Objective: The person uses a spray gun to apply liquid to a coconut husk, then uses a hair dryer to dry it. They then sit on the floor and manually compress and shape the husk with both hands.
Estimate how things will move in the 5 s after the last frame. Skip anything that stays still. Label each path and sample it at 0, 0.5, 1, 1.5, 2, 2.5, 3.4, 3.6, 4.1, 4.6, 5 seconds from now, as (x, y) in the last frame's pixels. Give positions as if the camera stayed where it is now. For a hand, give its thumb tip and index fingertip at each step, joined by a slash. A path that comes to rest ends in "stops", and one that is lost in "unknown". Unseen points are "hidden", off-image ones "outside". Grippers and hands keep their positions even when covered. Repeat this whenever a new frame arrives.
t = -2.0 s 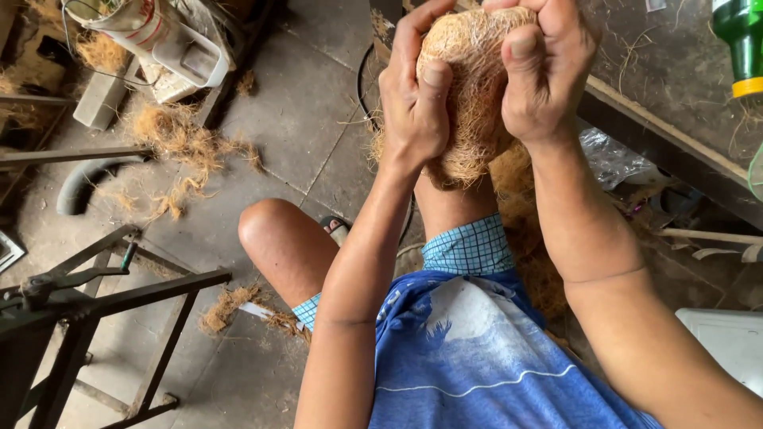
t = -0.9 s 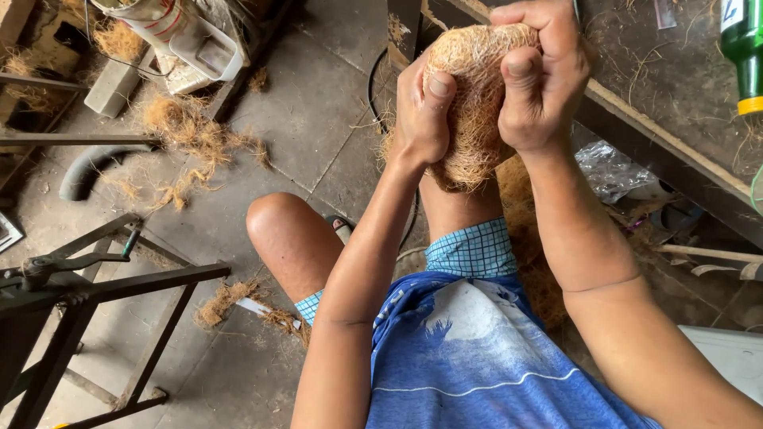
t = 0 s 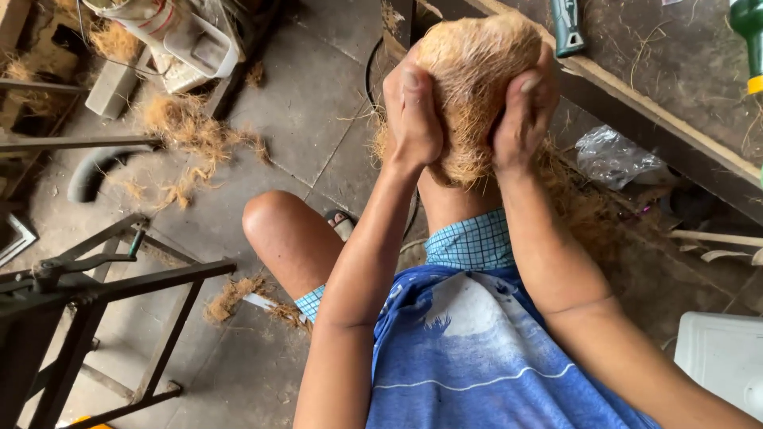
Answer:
brown coconut fiber figure: (471, 93) (457, 99) (452, 101) (452, 97) (463, 110) (461, 109) (475, 112) (466, 105) (463, 84) (463, 92) (470, 83)
left hand: (408, 80)/(452, 67) (385, 92)/(445, 49) (380, 82)/(439, 22) (385, 77)/(442, 50) (425, 73)/(452, 96) (440, 99)/(434, 27) (432, 76)/(467, 84) (428, 71)/(464, 77) (420, 77)/(462, 39) (398, 63)/(437, 71) (391, 68)/(436, 73)
right hand: (534, 87)/(533, 94) (512, 82)/(503, 108) (503, 76)/(485, 85) (520, 81)/(512, 22) (458, 94)/(457, 27) (454, 86)/(460, 46) (484, 41)/(467, 56) (485, 93)/(475, 38) (453, 112)/outside (478, 60)/(468, 19) (508, 93)/(508, 28)

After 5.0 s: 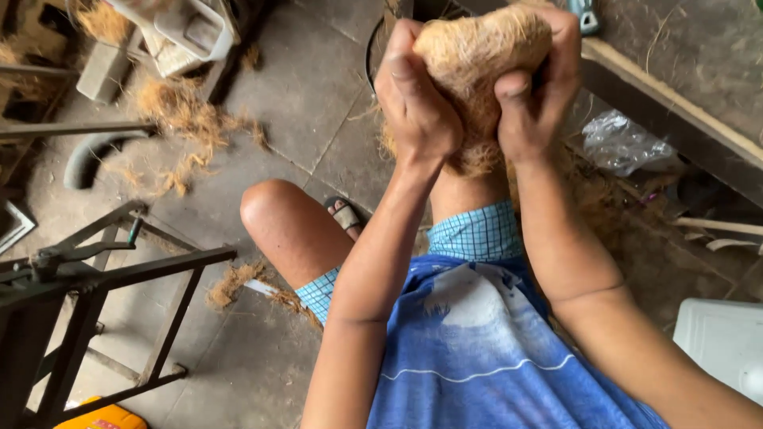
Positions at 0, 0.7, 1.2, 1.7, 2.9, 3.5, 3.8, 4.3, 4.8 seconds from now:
brown coconut fiber figure: (475, 81) (442, 76) (471, 79) (470, 69) (474, 51) (477, 41) (478, 50) (466, 62) (365, 67)
left hand: (392, 68)/(439, 68) (364, 73)/(420, 31) (392, 90)/(435, 40) (382, 58)/(388, 44) (418, 77)/(452, 94) (417, 53)/(409, 0) (414, 52)/(441, 19) (413, 68)/(429, 42) (267, 69)/(301, 12)
right hand: (515, 92)/(516, 20) (497, 62)/(482, 69) (548, 62)/(516, 48) (544, 47)/(504, 43) (564, 23)/(546, 3) (544, 30)/(521, 49) (542, 42)/(517, 24) (530, 41)/(509, 61) (583, 79)/(564, 85)

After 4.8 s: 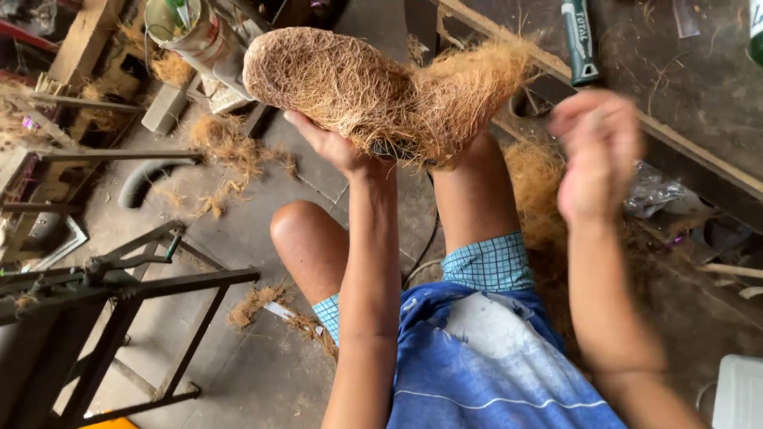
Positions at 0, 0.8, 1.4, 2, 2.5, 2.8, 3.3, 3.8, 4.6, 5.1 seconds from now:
brown coconut fiber figure: (387, 101) (491, 75) (554, 83) (472, 79) (446, 69) (434, 65) (445, 69) (463, 73) (501, 74) (521, 77)
left hand: (305, 102)/(336, 57) (380, 160)/(367, 118) (486, 155)/(483, 106) (435, 141)/(426, 90) (479, 147)/(410, 87) (469, 143)/(407, 89) (498, 159)/(443, 110) (516, 164)/(453, 109) (518, 202)/(480, 112) (439, 69)/(492, 15)
right hand: (580, 113)/(565, 118) (536, 88)/(518, 71) (519, 151)/(568, 117) (500, 130)/(500, 77) (498, 121)/(481, 116) (512, 172)/(499, 127) (515, 94)/(502, 61) (544, 51)/(513, 35) (581, 26)/(545, 19) (583, 41)/(562, 45)

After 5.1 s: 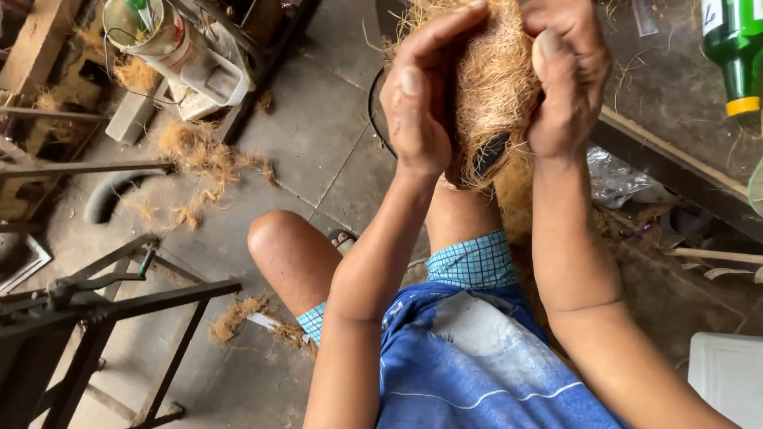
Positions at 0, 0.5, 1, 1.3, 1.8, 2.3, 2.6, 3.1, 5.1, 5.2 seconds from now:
brown coconut fiber figure: (491, 83) (496, 78) (498, 86) (483, 86) (487, 89) (496, 83) (472, 90) (458, 98) (462, 106) (458, 97)
left hand: (410, 78)/(460, 24) (457, 114)/(466, 33) (449, 68)/(460, 13) (422, 69)/(415, 60) (441, 46)/(389, 24) (439, 91)/(454, 48) (428, 83)/(457, 66) (420, 93)/(439, 107) (405, 67)/(445, 50) (399, 63)/(434, 59)
right hand: (548, 47)/(529, 50) (553, 46)/(528, 40) (562, 39)/(536, 26) (563, 38)/(543, 35) (557, 43)/(532, 31) (559, 36)/(536, 31) (529, 53)/(499, 36) (495, 110)/(474, 44) unknown

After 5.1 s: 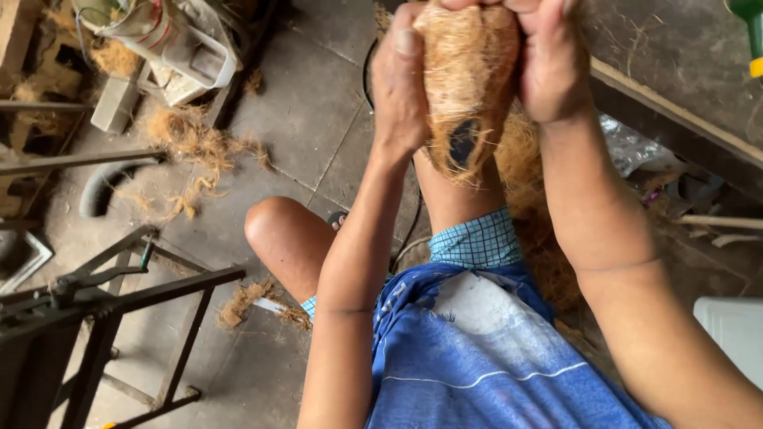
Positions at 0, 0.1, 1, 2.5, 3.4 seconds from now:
brown coconut fiber figure: (467, 79) (463, 69) (465, 70) (475, 64) (454, 93)
left hand: (404, 38)/(447, 14) (396, 33)/(434, 26) (381, 29)/outside outside (395, 30)/outside

